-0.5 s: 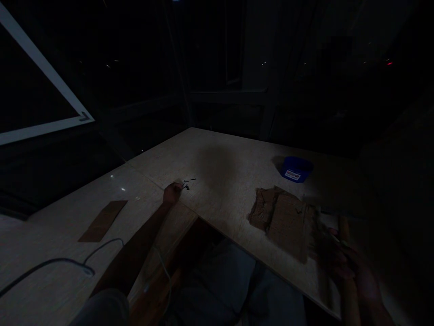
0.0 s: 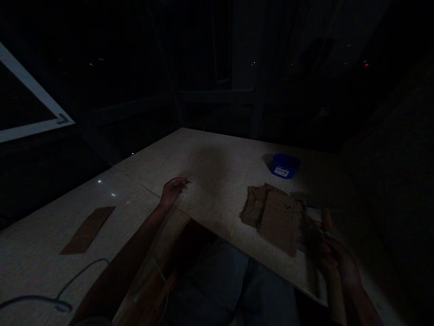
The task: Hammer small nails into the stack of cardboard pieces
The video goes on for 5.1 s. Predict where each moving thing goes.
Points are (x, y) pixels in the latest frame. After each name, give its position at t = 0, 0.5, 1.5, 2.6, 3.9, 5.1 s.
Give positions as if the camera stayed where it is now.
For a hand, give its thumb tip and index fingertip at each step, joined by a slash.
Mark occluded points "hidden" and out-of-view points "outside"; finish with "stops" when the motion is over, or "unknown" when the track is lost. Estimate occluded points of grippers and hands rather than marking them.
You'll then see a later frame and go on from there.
wooden-handled hammer: (330, 254) (331, 250) (317, 246) (316, 246) (313, 242) (309, 248)
small dark nail: (187, 182) (233, 186) (286, 205) stops
left hand: (186, 182)/(185, 181) (231, 185)/(231, 183) (283, 203)/(284, 200) (283, 205)/(286, 201) (281, 207)/(284, 199) (282, 205)/(285, 196)
right hand: (320, 236)/(317, 230) (321, 233)/(317, 223) (305, 230)/(306, 228) (304, 232)/(306, 227) (302, 227)/(294, 222) (303, 235)/(295, 226)

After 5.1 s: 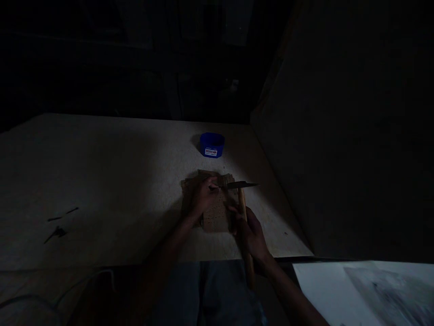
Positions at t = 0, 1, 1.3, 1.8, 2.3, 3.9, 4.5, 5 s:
wooden-handled hammer: (245, 223) (252, 224) (254, 225) (254, 227) (253, 230) (242, 226) stops
small dark nail: hidden hidden hidden hidden (41, 242) (215, 187) stops
left hand: (217, 189)/(218, 179) (213, 189)/(212, 176) (188, 187)/(190, 177) (58, 250)/(57, 238) (43, 245)/(52, 244) (213, 186)/(216, 188) stops
right hand: (238, 214)/(231, 207) (248, 213)/(244, 209) (250, 212)/(247, 209) (247, 218)/(243, 213) (243, 222)/(241, 220) (236, 219)/(230, 212) stops

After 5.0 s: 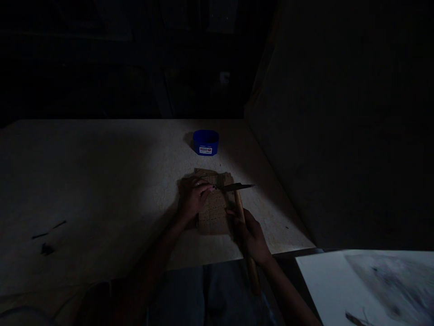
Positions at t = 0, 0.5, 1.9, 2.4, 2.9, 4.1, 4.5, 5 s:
wooden-handled hammer: (243, 225) (246, 216) (236, 217) (238, 215) (231, 220) (234, 220) (238, 219) (242, 222)
left hand: (211, 188)/(215, 189) (211, 190)/(215, 190) (212, 191)/(212, 196) (210, 191)/(209, 200) (215, 192)/(216, 187) (216, 191)/(216, 184) (206, 191)/(206, 180) (103, 240)/(101, 231)
right hand: (236, 218)/(229, 211) (237, 214)/(230, 208) (229, 212)/(222, 206) (229, 210)/(223, 205) (226, 211)/(220, 208) (230, 209)/(227, 205) (235, 207)/(233, 206) (239, 209)/(237, 206)

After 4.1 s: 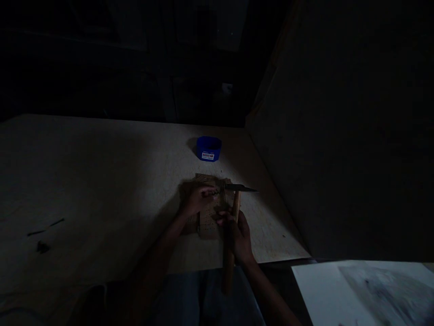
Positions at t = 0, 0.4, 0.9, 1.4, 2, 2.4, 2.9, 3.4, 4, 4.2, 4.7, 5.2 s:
wooden-handled hammer: (233, 226) (238, 225) (241, 228) (243, 225) (242, 228) (242, 225) (239, 225) (238, 227) (237, 226) (238, 227) (244, 225) (243, 221)
small dark nail: hidden hidden hidden hidden (28, 253) (39, 237) (190, 193) (210, 191) stops
left hand: (216, 197)/(216, 190) (208, 195)/(207, 185) (102, 240)/(100, 230) (31, 264)/(52, 244) (19, 265)/(41, 256) (28, 247)/(43, 246) (193, 195)/(191, 193) (209, 191)/(210, 192) (211, 194)/(212, 194) (211, 194)/(212, 193) (211, 195)/(213, 194) (210, 196)/(213, 197)
right hand: (230, 215)/(227, 211) (235, 213)/(233, 212) (239, 215)/(236, 212) (234, 219)/(232, 216) (234, 221)/(230, 217) (234, 218)/(231, 215) (236, 214)/(234, 210) (235, 212)/(233, 210) (235, 213)/(231, 212) (235, 213)/(232, 212) (239, 213)/(235, 210) (232, 216)/(226, 206)

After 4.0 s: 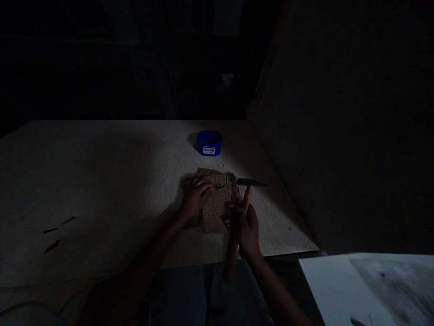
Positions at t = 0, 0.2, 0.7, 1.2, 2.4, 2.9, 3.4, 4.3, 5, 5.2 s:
wooden-handled hammer: (241, 220) (241, 220) (247, 219) (245, 214) (236, 213) (232, 215) (235, 225) hidden (237, 226) (239, 226)
left hand: (213, 189)/(214, 188) (213, 189)/(214, 188) (214, 190)/(216, 189) (213, 190)/(215, 191) (212, 191)/(212, 198) (212, 190)/(214, 195) (214, 190)/(214, 192) (219, 188)/(219, 185) (221, 188)/(221, 185) (219, 190)/(218, 181)
right hand: (237, 207)/(234, 206) (237, 207)/(235, 206) (242, 207)/(238, 204) (234, 210)/(228, 200) (225, 207)/(219, 201) (226, 207)/(223, 206) (231, 214)/(227, 213) unknown

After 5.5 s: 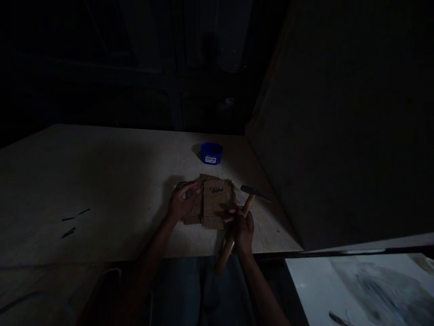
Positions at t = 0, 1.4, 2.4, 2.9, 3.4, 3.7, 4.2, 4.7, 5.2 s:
wooden-handled hammer: (239, 222) (239, 224) (236, 223) (235, 223) (235, 222) (235, 223) (242, 217) (233, 208) (232, 208)
small dark nail: hidden (59, 234) (210, 188) (210, 191) stops
left hand: (197, 191)/(197, 185) (63, 231)/(65, 235) (210, 188)/(210, 188) (211, 190)/(212, 191) (210, 191)/(212, 193) stops
right hand: (240, 210)/(238, 210) (234, 215)/(232, 217) (235, 211)/(233, 211) (234, 211)/(233, 211) (233, 211)/(232, 212) (233, 211)/(231, 213) (236, 207)/(233, 205) (223, 201)/(219, 196) (222, 202)/(217, 198)

